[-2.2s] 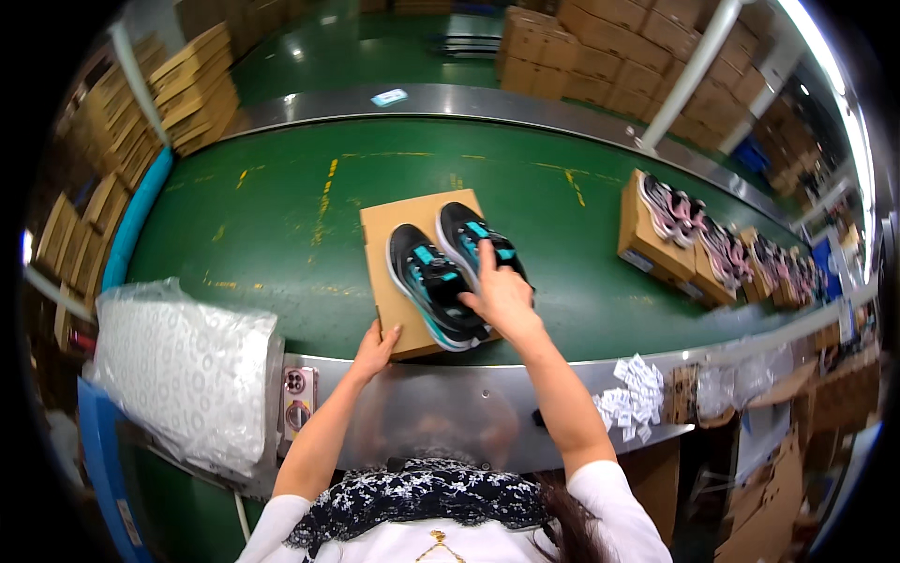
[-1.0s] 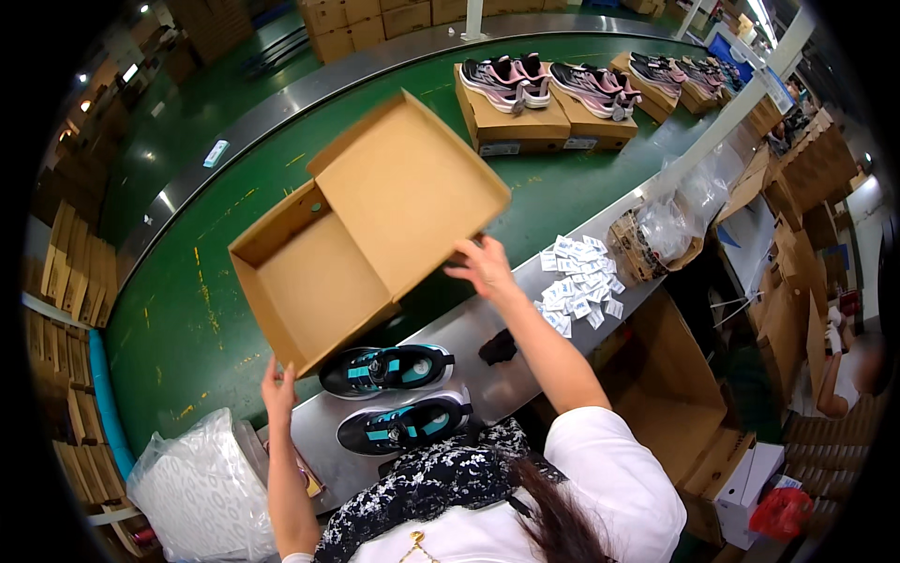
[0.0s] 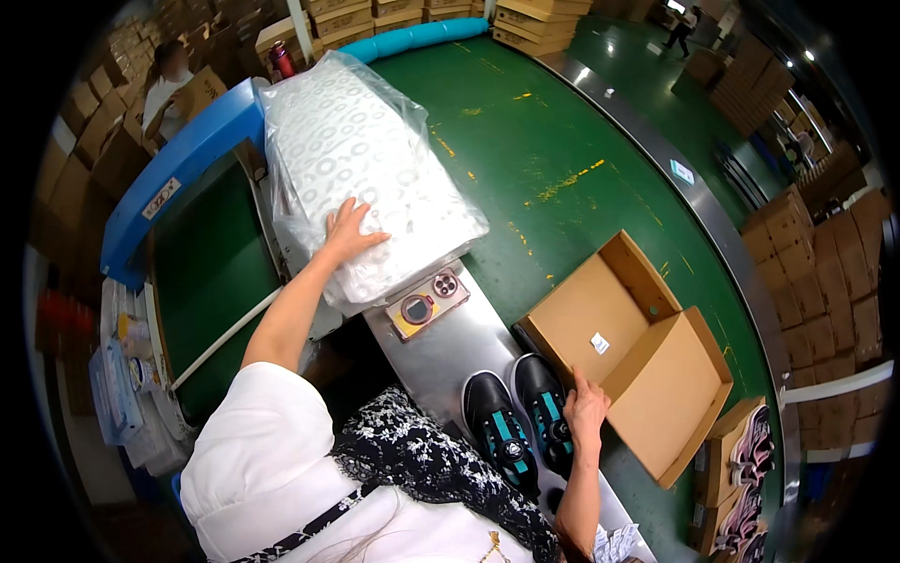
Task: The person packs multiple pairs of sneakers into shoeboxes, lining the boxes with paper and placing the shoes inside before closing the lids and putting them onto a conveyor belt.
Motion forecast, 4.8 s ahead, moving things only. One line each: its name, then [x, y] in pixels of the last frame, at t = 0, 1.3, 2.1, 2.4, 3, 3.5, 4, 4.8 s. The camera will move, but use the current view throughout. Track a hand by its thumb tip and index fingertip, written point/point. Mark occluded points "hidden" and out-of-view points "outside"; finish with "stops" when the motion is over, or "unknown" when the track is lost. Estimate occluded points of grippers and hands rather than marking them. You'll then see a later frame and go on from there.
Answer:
brown cardboard shoebox: [629, 355] [626, 343] [626, 343] [626, 343] [626, 343] [626, 343] [626, 343] [605, 314]
black and teal sneaker: [499, 434] [499, 434] [510, 406] [622, 337] hidden hidden hidden hidden
black and teal sneaker: [544, 411] [544, 411] [544, 411] [544, 411] [544, 411] [563, 417] [625, 305] hidden
white patterned tissue paper sheet: [373, 176] [656, 331] [642, 363] [687, 386] [648, 348] [661, 349] [661, 349] hidden
left hand: [383, 234]/[368, 214] [556, 276]/[548, 243] [512, 269]/[509, 267] [554, 302]/[552, 280] [573, 351]/[583, 329] [527, 413]/[561, 371] [615, 322]/[600, 302] [539, 289]/[532, 293]
right hand: [578, 395]/[579, 369] [686, 508]/[690, 514] [515, 466]/[529, 467] [607, 349]/[611, 362] [623, 462]/[636, 459] [602, 439]/[586, 433] [588, 441]/[583, 430] [589, 411]/[607, 373]

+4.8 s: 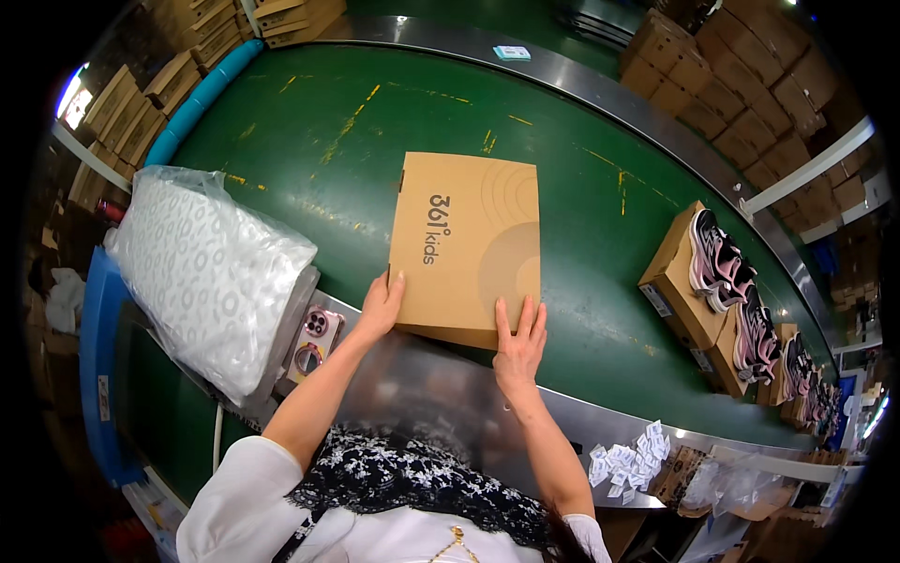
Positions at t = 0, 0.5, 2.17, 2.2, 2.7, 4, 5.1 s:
brown cardboard shoebox: [467, 248] [450, 251] hidden hidden [203, 467] hidden hidden
brown cardboard shoebox: [685, 281] [685, 281] [691, 291] [675, 291] [597, 321] [597, 321] [641, 323]
black and pink sneaker: [707, 260] [707, 260] [707, 260] [707, 260] [578, 274] [415, 386] [415, 386]
black and pink sneaker: [733, 263] [733, 263] [733, 263] [733, 263] [622, 291] [483, 421] [483, 421]
left hand: [393, 264]/[399, 266] [360, 227]/[405, 248] [211, 331]/[220, 328] [232, 320]/[240, 315] [586, 290]/[598, 260] [457, 350]/[451, 322] [511, 340]/[522, 291]
right hand: [517, 342]/[506, 300] [574, 267]/[585, 217] [680, 297]/[666, 304] [664, 298]/[650, 305] [640, 312]/[652, 305] [517, 421]/[523, 403] [718, 317]/[705, 315]

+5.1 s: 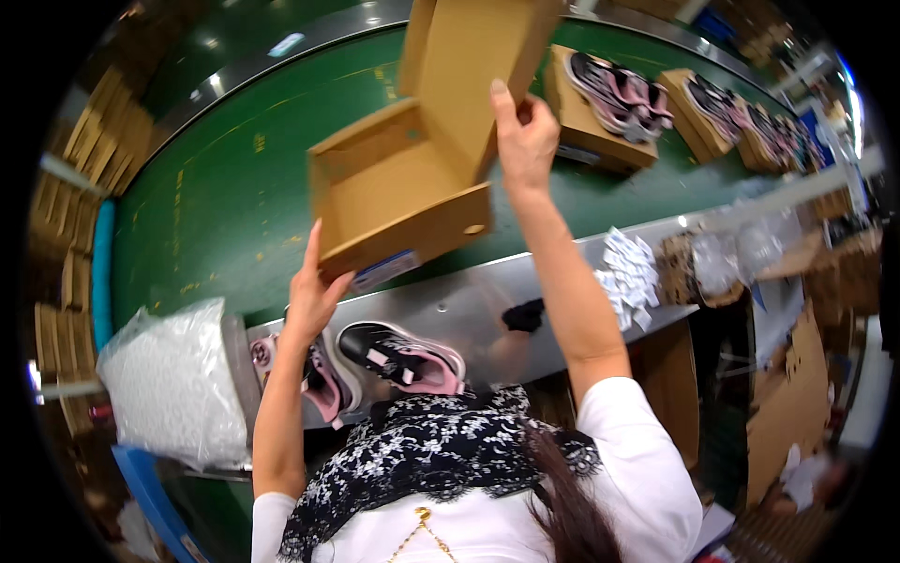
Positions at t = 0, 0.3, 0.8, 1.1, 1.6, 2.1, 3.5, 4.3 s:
brown cardboard shoebox: [429, 162] [426, 193] [413, 181] [413, 181] [408, 186] [409, 190] [315, 219] [315, 219]
small white desiccant packet: hidden hidden [597, 266] [398, 183] [383, 192] [383, 192] hidden hidden
white patterned tissue paper sheet: hidden hidden hidden hidden hidden hidden [402, 172] [443, 187]
left hand: [347, 271]/[321, 227] [319, 301]/[314, 294] [225, 323]/[217, 310] [236, 337]/[231, 331] [235, 347]/[232, 345] [222, 373]/[221, 375] [252, 241]/[241, 257] [251, 272]/[253, 266]
right hand: [500, 89]/[506, 102] [543, 245]/[548, 245] [588, 268]/[589, 265] [411, 229]/[414, 209] [375, 288]/[366, 283] [370, 292]/[360, 287] [631, 208]/[633, 211] [459, 294]/[460, 288]

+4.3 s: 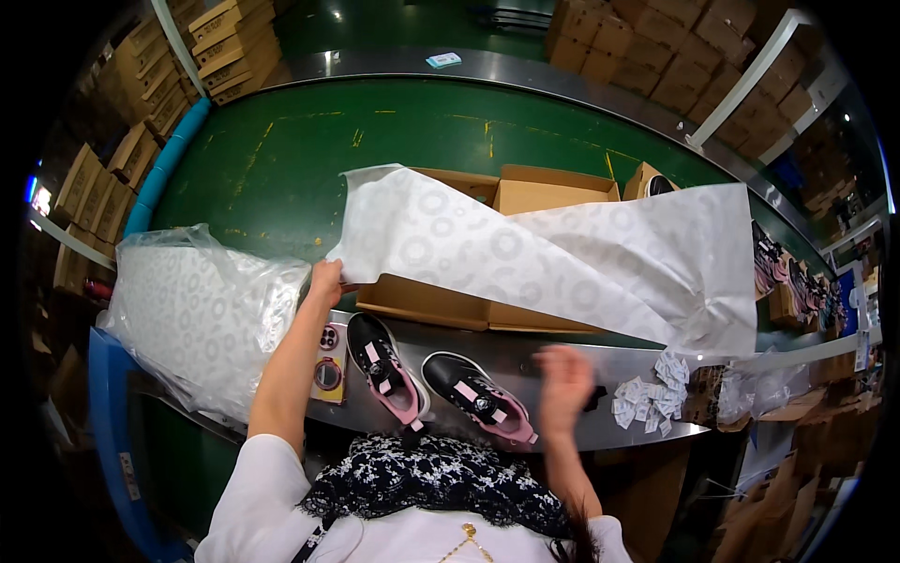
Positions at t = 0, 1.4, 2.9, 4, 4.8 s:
brown cardboard shoebox: [495, 253] [495, 253] [495, 253] [495, 253] [507, 224]
black and pink sneaker: [478, 398] [478, 398] [478, 398] [393, 288] hidden
white patterned tissue paper sheet: [548, 260] [480, 261] [444, 213] [423, 219] [441, 223]
left hand: [339, 255]/[340, 249] [281, 231]/[283, 230] [380, 209]/[389, 199] [357, 329]/[347, 280] [443, 223]/[459, 219]
right hand: [558, 363]/[558, 358] [390, 412]/[398, 409] [489, 215]/[489, 203] [505, 275]/[509, 239] [527, 300]/[541, 284]

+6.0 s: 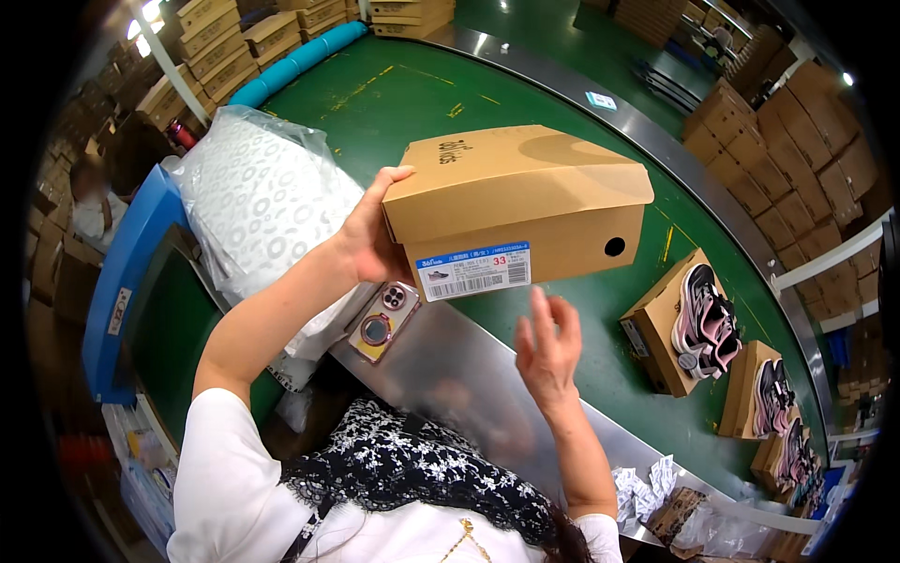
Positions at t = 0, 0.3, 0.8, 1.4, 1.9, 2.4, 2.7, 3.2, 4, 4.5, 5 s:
brown cardboard shoebox: [515, 208] [391, 194] [198, 289] [198, 289] [198, 289] hidden hidden hidden hidden hidden hidden
brown cardboard shoebox: [672, 327] [672, 327] [670, 332] [655, 343] [655, 343] [655, 343] [653, 332] [625, 325] stops
black and pink sneaker: [696, 322] [696, 322] [696, 322] [664, 332] [558, 411] [483, 395] [471, 413] stops
black and pink sneaker: [721, 331] [721, 331] [721, 331] [692, 363] [607, 386] [542, 377] [518, 392] [507, 381] stops
left hand: [406, 165]/[448, 198] [278, 215]/[322, 209] [225, 264]/[231, 261] [317, 203]/[311, 195] [596, 363]/[604, 346] [533, 343]/[529, 328] [521, 373]/[505, 362] [530, 350]/[533, 341] [360, 239]/[362, 231] [301, 255]/[300, 246] [313, 263]/[293, 257]
right hand: [534, 318]/[549, 285] [558, 326]/[574, 306] [650, 347]/[641, 353] [645, 364]/[664, 360] [582, 421]/[603, 403] [509, 438]/[525, 420] [592, 362]/[610, 345] [651, 428]/[651, 427] [646, 417]/[654, 400] unknown

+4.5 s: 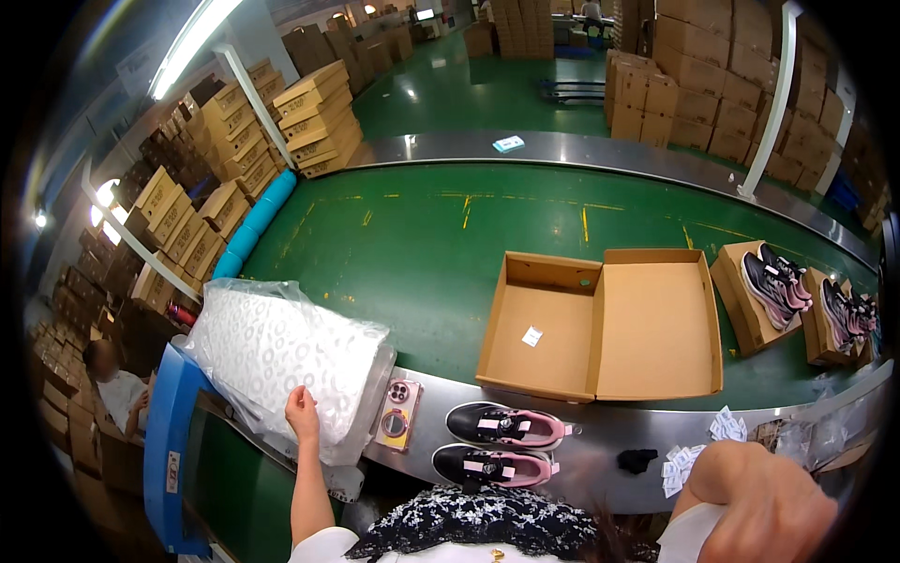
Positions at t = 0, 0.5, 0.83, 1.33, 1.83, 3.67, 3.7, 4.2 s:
black and pink sneaker: [492, 466] [492, 466] [492, 466] [492, 466] [492, 466] [537, 339] [537, 339] hidden
white patterned tissue paper sheet: [288, 359] [288, 359] [288, 359] [281, 340] [452, 316] [611, 306] [604, 302] [594, 314]
left hand: [307, 391]/[304, 384] [320, 395]/[303, 395] [325, 382]/[306, 375] [283, 372]/[280, 366] [439, 319]/[442, 296] [524, 269]/[529, 266] [525, 275]/[530, 272] [532, 377]/[529, 353]

